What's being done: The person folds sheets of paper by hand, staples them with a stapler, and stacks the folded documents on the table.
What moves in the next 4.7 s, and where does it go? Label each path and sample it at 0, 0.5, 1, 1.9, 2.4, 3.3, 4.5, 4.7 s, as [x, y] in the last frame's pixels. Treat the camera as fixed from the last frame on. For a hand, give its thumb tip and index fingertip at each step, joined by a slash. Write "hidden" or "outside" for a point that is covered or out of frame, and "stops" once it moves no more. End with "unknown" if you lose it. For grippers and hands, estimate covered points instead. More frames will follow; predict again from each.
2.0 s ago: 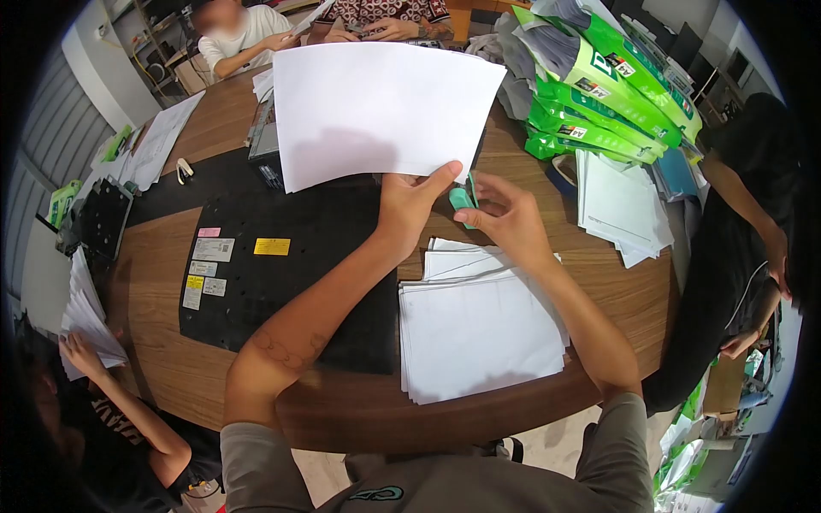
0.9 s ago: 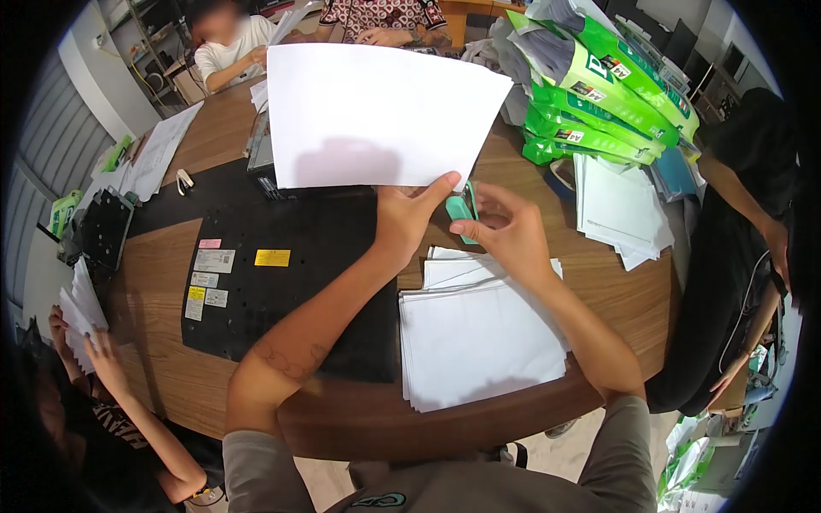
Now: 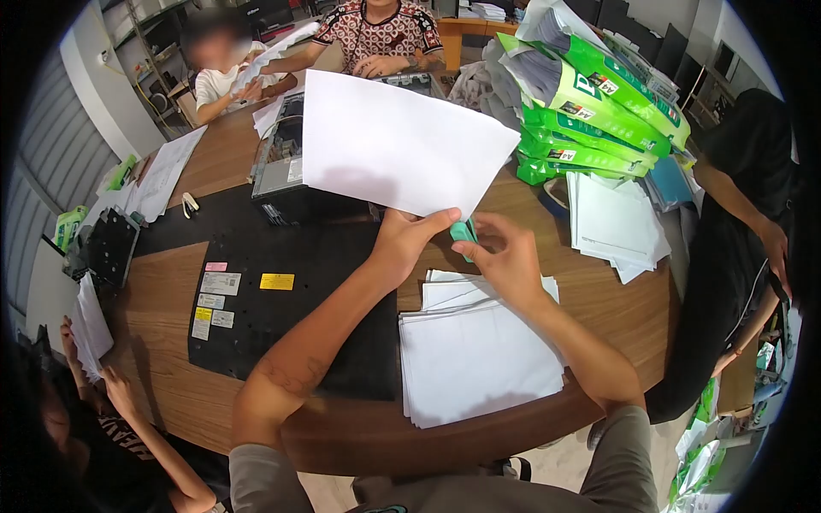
white paper sheets: [400, 145] [397, 146] [408, 225] [457, 209] [495, 190] [586, 234] stops
teal stapler: [464, 233] [464, 233] [477, 246] [489, 252] [495, 256] stops
left hand: [453, 210]/[451, 189] [457, 216]/[453, 193] [455, 237]/[453, 208] [442, 218]/[456, 210] [483, 283]/[485, 280] [479, 324]/[489, 300] [468, 324]/[482, 316] [461, 319]/[481, 321]
right hand: [454, 246]/[468, 220] [457, 248]/[467, 223] [465, 242]/[474, 225] [496, 206]/[491, 202] [550, 205]/[555, 186] [506, 349]/[518, 310] [532, 337]/[537, 300] [530, 342]/[533, 306]

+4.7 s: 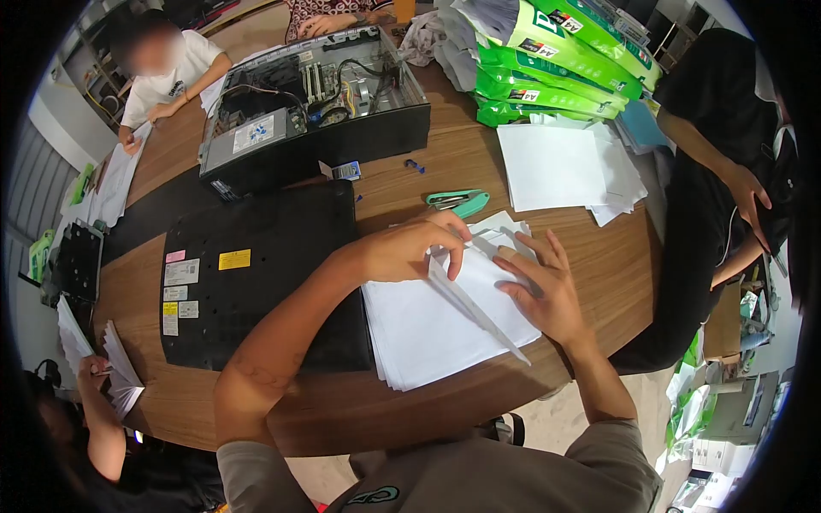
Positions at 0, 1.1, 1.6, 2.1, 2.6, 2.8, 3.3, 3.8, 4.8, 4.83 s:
teal stapler: [459, 203] [459, 203] [459, 203] [459, 203] [458, 175] [451, 168] hidden hidden hidden hidden
white paper sheets: [452, 312] [451, 312] [451, 311] [459, 304] [458, 304] [473, 284] [421, 128] [420, 144] [421, 127] [418, 129]
left hand: [428, 274]/[450, 274] [439, 282]/[456, 265] [445, 282]/[457, 262] [445, 280]/[468, 242] [453, 231]/[459, 202] [449, 204]/[456, 205] [434, 180]/[428, 150] [396, 147]/[393, 136] [405, 171]/[391, 157] [405, 172]/[392, 159]
right hand: [506, 292]/[505, 254] [511, 276]/[513, 242] [508, 281]/[516, 245] [520, 265]/[527, 236] [513, 274]/[508, 255] [528, 257]/[524, 240] [494, 155]/[496, 140] [447, 163]/[440, 145] [437, 166]/[438, 151] [435, 169]/[436, 153]

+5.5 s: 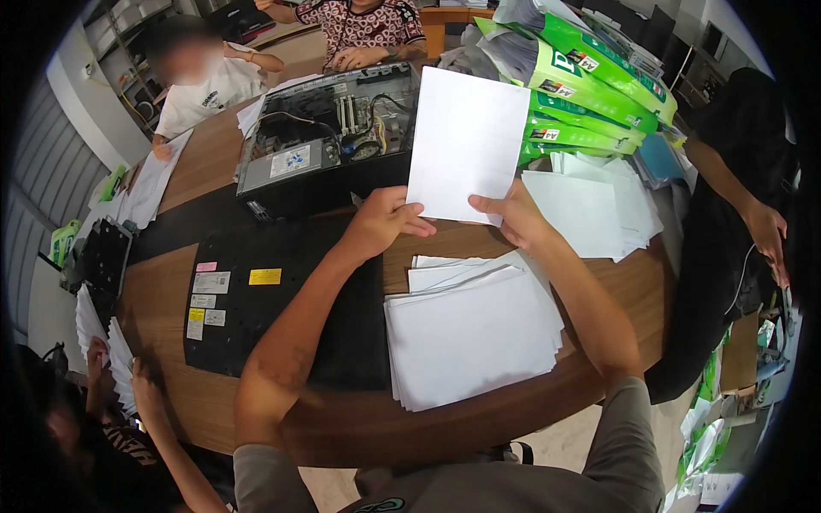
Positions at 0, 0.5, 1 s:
white paper sheets: [467, 146] [464, 148] [435, 157]
left hand: [422, 205]/[431, 209] [400, 190]/[411, 178] [430, 195]/[423, 190]
right hand: [471, 200]/[466, 180] [471, 200]/[470, 178] [451, 218]/[450, 198]

